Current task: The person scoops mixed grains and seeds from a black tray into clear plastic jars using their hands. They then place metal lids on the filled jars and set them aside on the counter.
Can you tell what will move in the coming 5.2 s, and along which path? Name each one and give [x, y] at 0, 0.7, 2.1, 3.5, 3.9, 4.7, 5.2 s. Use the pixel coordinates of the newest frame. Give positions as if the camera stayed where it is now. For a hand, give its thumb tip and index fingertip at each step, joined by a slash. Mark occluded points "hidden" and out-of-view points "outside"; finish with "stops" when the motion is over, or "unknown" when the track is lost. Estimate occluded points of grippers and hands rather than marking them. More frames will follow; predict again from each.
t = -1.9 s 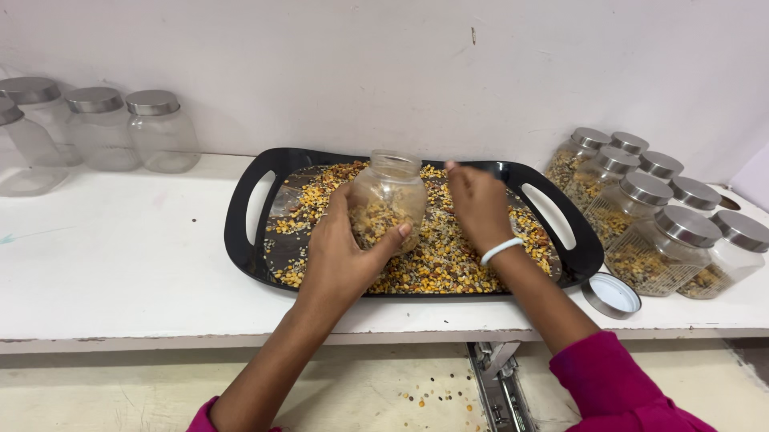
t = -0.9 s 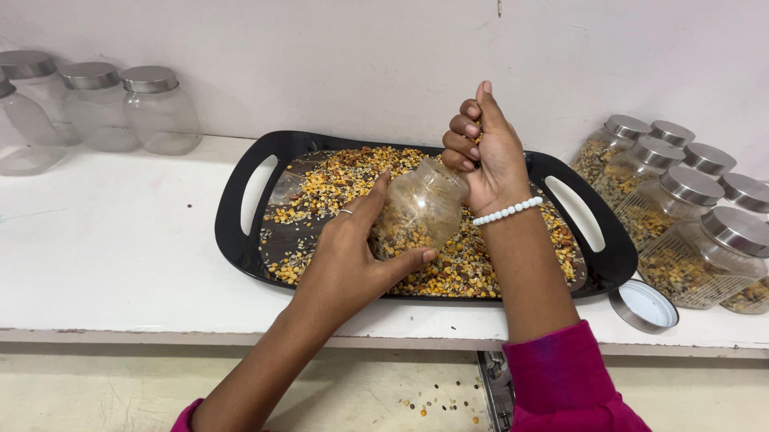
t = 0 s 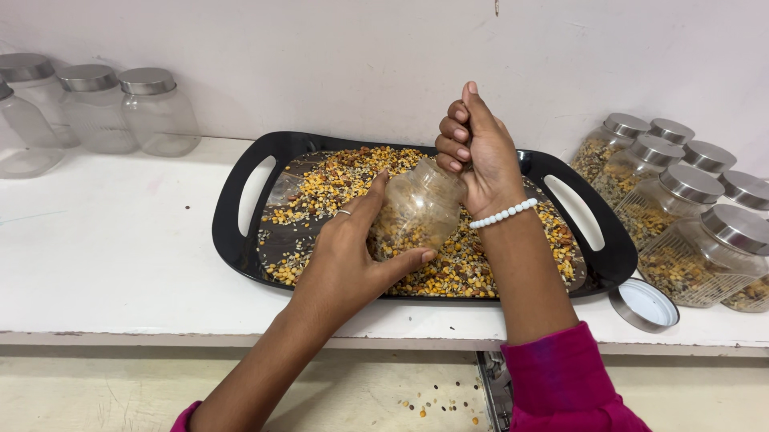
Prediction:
clear plastic jar with grains: [417, 211] [417, 210] [388, 191] [395, 199] [394, 201] stops
round metal lid: [644, 305] [644, 305] [644, 305] [644, 305] [698, 311] [421, 139] [414, 165]
left hand: [432, 256]/[379, 171] [435, 257]/[378, 173] [404, 223]/[357, 168] [411, 235]/[362, 171] [411, 236]/[361, 172] [406, 245]/[352, 169] [406, 242]/[357, 167]
right hand: [474, 82]/[465, 118] [476, 80]/[466, 119] [428, 123]/[426, 151] [659, 303]/[674, 296] [669, 322]/[694, 327] [425, 155]/[422, 119] [420, 185]/[406, 143]

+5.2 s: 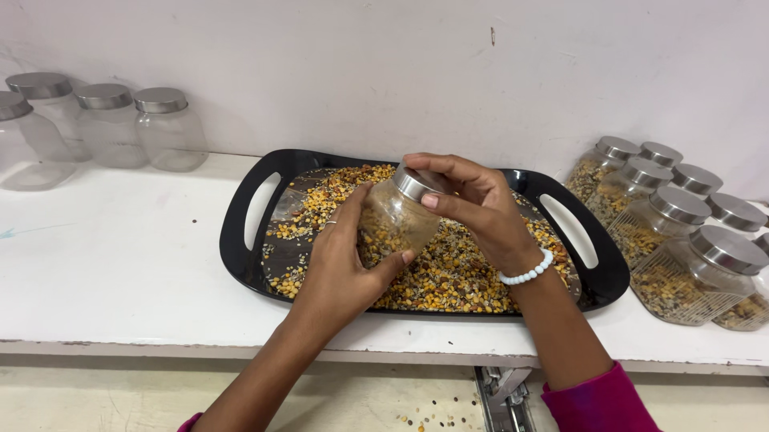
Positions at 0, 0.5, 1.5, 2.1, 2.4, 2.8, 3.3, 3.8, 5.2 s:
clear plastic jar with grains: [396, 221] [404, 222] [398, 220] [399, 221] [398, 223] [396, 225] [398, 224] [400, 222] [692, 297]
round metal lid: [419, 184] [423, 182] [416, 179] [426, 181] [427, 183] [425, 189] [427, 184] [422, 186] [726, 266]
left hand: [411, 256]/[365, 184] [416, 256]/[371, 187] [414, 248]/[368, 182] [415, 255]/[376, 190] [412, 257]/[374, 192] [415, 260]/[376, 193] [421, 265]/[369, 199] [423, 267]/[367, 197] [437, 293]/[414, 229]
right hand: [426, 203]/[412, 163] [436, 202]/[421, 160] [451, 178]/[436, 146] [423, 203]/[429, 138] [426, 201]/[434, 134] [423, 203]/[423, 142] [421, 205]/[425, 147] [400, 239]/[426, 163] [664, 301]/[752, 256]

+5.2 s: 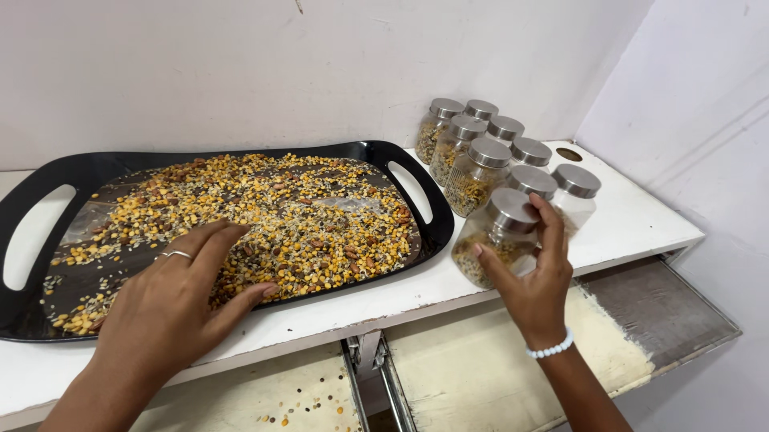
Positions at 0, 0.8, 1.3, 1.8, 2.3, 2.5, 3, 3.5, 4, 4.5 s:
clear plastic jar with grains: [497, 240] [486, 222] [465, 210] [432, 162] [414, 139] [412, 136] [411, 135] [417, 144] stops
round metal lid: [514, 209] [499, 192] [475, 182] [438, 142] [420, 119] [420, 115] [418, 114] [424, 122] stops
left hand: [270, 289]/[236, 225] [276, 310]/[243, 304] [266, 302]/[233, 296] [275, 293]/[238, 287] [275, 283]/[246, 280] [275, 282]/[243, 282] [280, 287]/[247, 283] [150, 206]/[114, 162] outside outside
right hand: [478, 247]/[532, 197] [465, 240]/[514, 184] [446, 226]/[492, 176] [412, 169]/[450, 126] [395, 146]/[427, 124] [395, 143]/[429, 117] [393, 139]/[425, 119] [408, 125]/[443, 91] [408, 122]/[440, 97] [414, 121]/[442, 100]

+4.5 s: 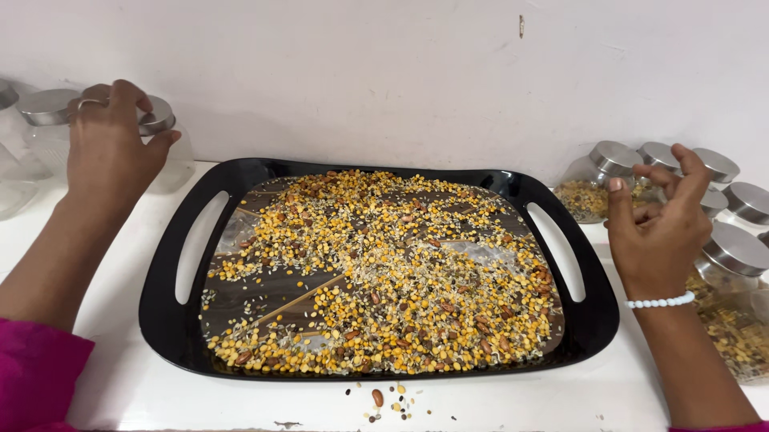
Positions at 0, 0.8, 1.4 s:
empty clear jar with metal lid: [159, 146] [84, 351] outside
left hand: [172, 133]/[140, 117] [101, 280]/[13, 207] [486, 410]/[452, 301]
right hand: [617, 181]/[672, 158] outside/[486, 401] outside/[493, 287]

